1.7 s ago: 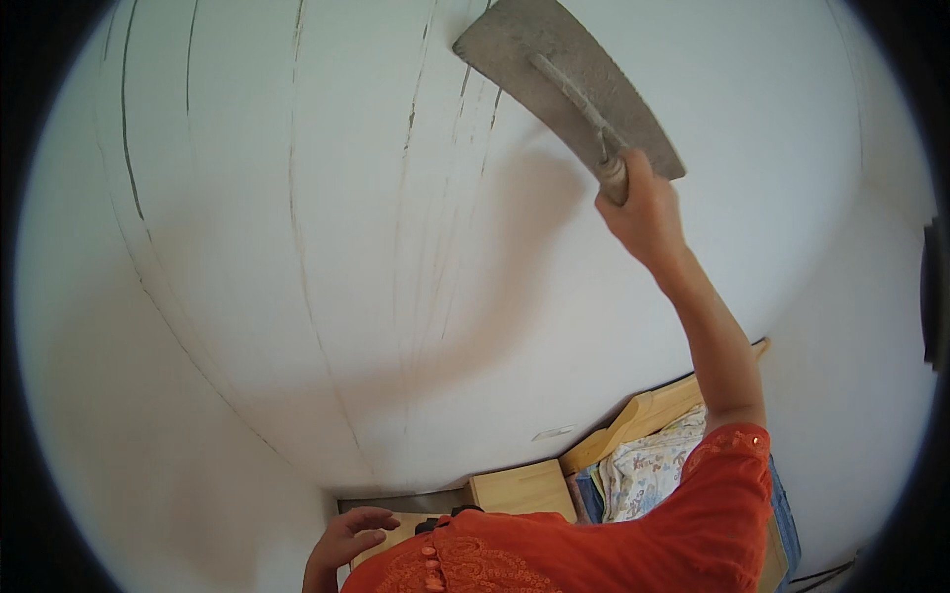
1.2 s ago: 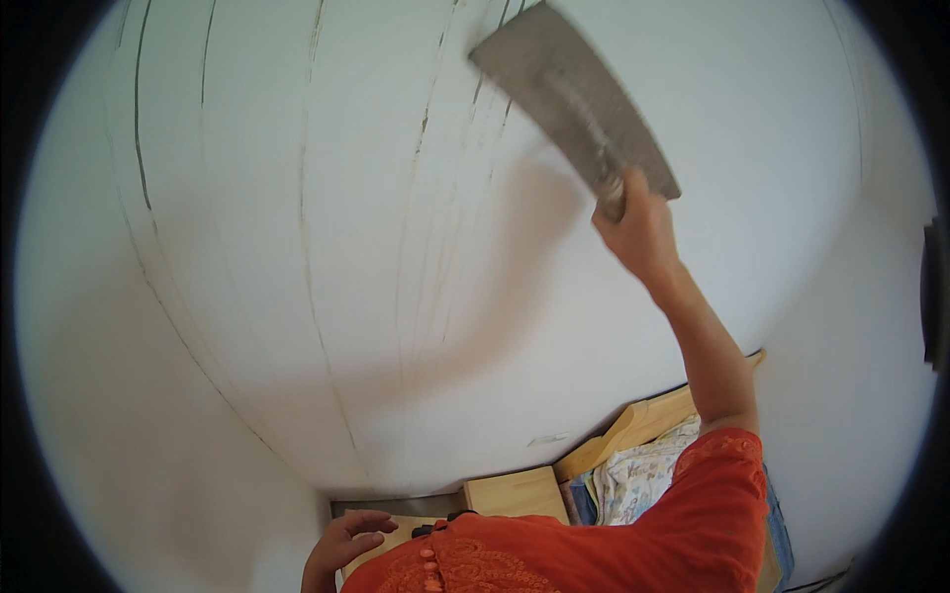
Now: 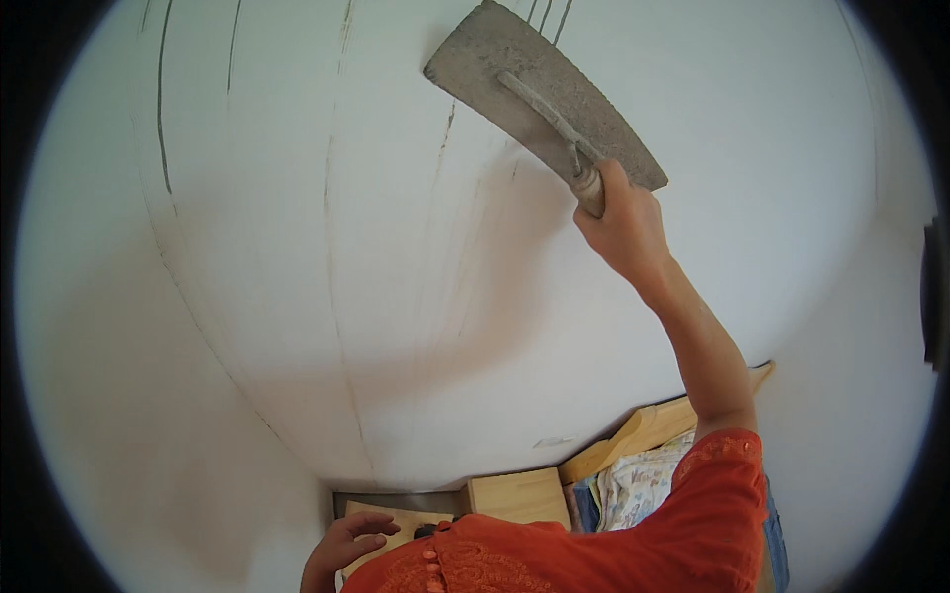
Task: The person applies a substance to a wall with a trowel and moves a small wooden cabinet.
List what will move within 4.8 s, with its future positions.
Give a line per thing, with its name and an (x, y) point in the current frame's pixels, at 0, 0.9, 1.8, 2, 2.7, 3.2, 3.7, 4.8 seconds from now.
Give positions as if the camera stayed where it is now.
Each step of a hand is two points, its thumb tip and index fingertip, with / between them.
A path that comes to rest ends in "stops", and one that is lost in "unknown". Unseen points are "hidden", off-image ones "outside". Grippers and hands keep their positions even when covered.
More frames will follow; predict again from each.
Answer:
metal plastering trowel: (543, 105) (511, 188) outside outside outside (558, 50) (583, 20) (566, 66)
left hand: (384, 540)/(389, 519) (381, 536)/(386, 516) (394, 512)/(396, 493) (394, 505)/(395, 485) (390, 503)/(395, 483) (388, 507)/(393, 486) (386, 513)/(392, 494) (386, 521)/(391, 499)
right hand: (588, 211)/(598, 193) (564, 259)/(572, 252) outside outside outside (622, 119)/(636, 97) (645, 98)/(652, 80) (637, 134)/(647, 117)

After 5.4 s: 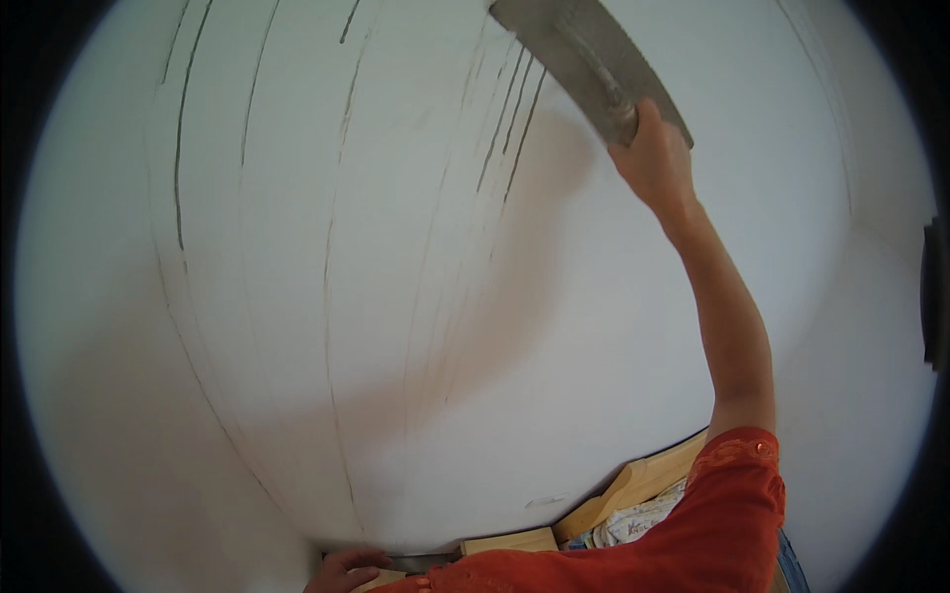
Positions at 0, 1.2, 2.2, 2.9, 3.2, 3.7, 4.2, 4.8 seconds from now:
metal plastering trowel: (601, 62) (595, 117) (574, 178) (580, 160) (580, 170) (594, 147) (590, 177) (559, 213)
left hand: (378, 570)/(381, 550) (371, 583)/(376, 563) outside/(382, 577) (367, 590)/(372, 572) (371, 592)/(376, 572) (370, 586)/(376, 569) (372, 591)/(378, 573) (375, 592)/(381, 572)
right hand: (622, 140)/(635, 125) (617, 199)/(632, 187) (607, 255)/(618, 245) (611, 251)/(623, 236) (618, 252)/(629, 239) (623, 234)/(635, 223) (618, 254)/(631, 241) (609, 275)/(618, 267)

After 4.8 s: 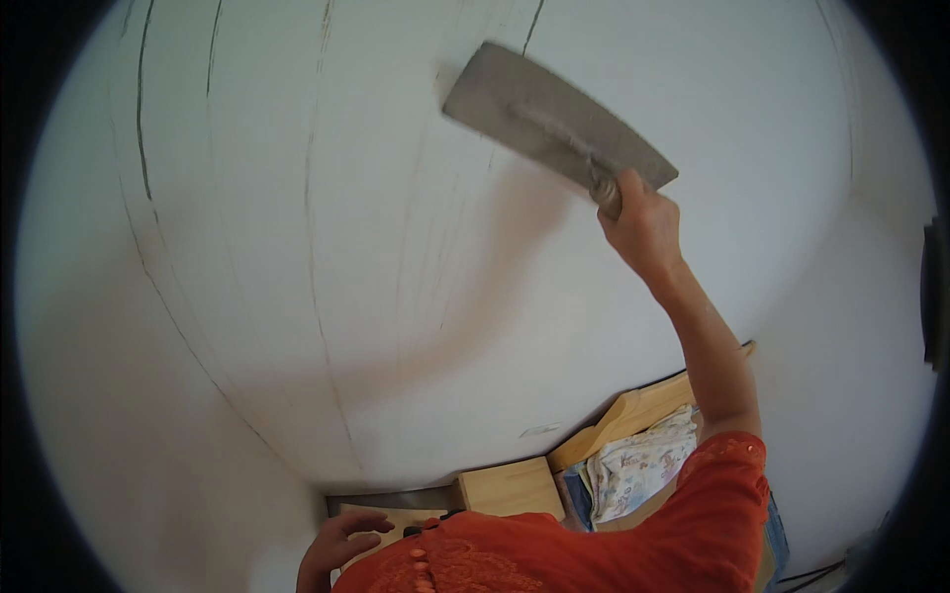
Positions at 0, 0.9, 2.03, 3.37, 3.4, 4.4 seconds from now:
metal plastering trowel: (558, 126) (577, 130) outside outside outside outside
right hand: (613, 195)/(623, 186) (607, 213)/(622, 199) outside outside outside outside

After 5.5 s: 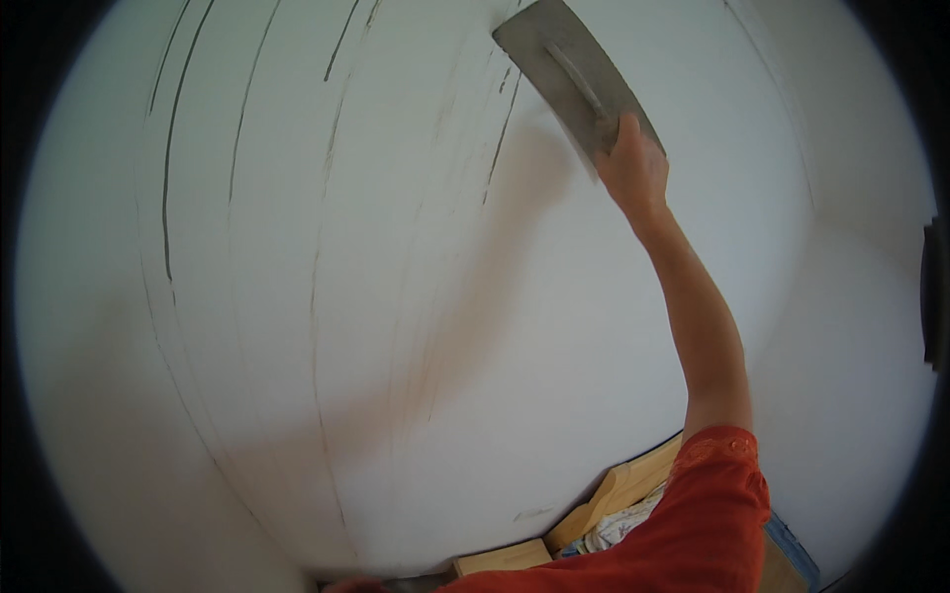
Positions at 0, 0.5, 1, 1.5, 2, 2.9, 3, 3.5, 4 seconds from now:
metal plastering trowel: (580, 83) (568, 120) (587, 81) (579, 110) (568, 136) (582, 126) (572, 146) (577, 175) (558, 207)
right hand: (605, 149)/(618, 133) (605, 181)/(615, 172) (598, 154)/(615, 141) (591, 189)/(607, 171) (582, 217)/(598, 199) (589, 209)/(609, 195) (577, 227)/(596, 211) (583, 254)/(599, 240) (570, 281)/(585, 270)

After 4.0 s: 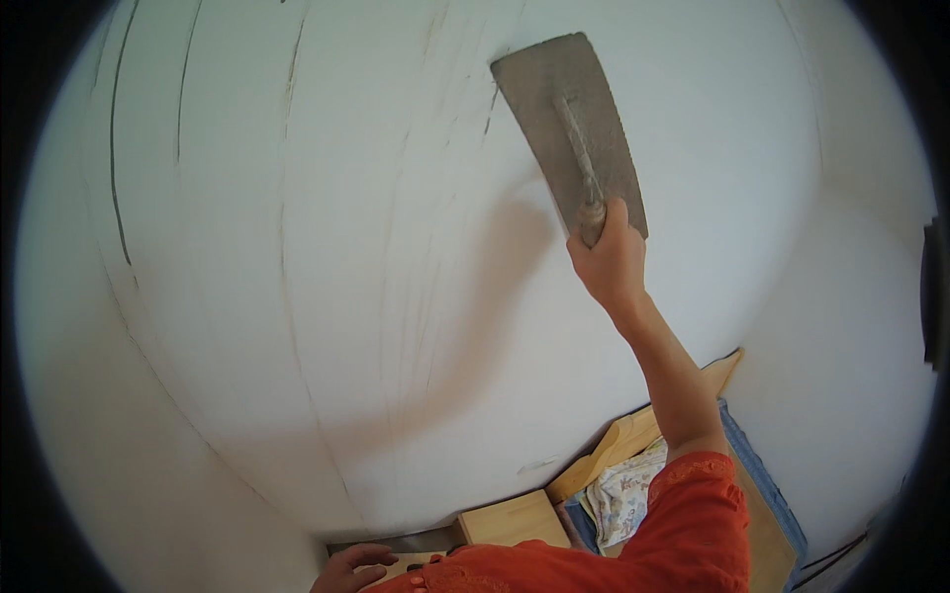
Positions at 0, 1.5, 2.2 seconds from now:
metal plastering trowel: (572, 139) (540, 196) outside
right hand: (585, 225)/(603, 213) (550, 284)/(571, 261) outside

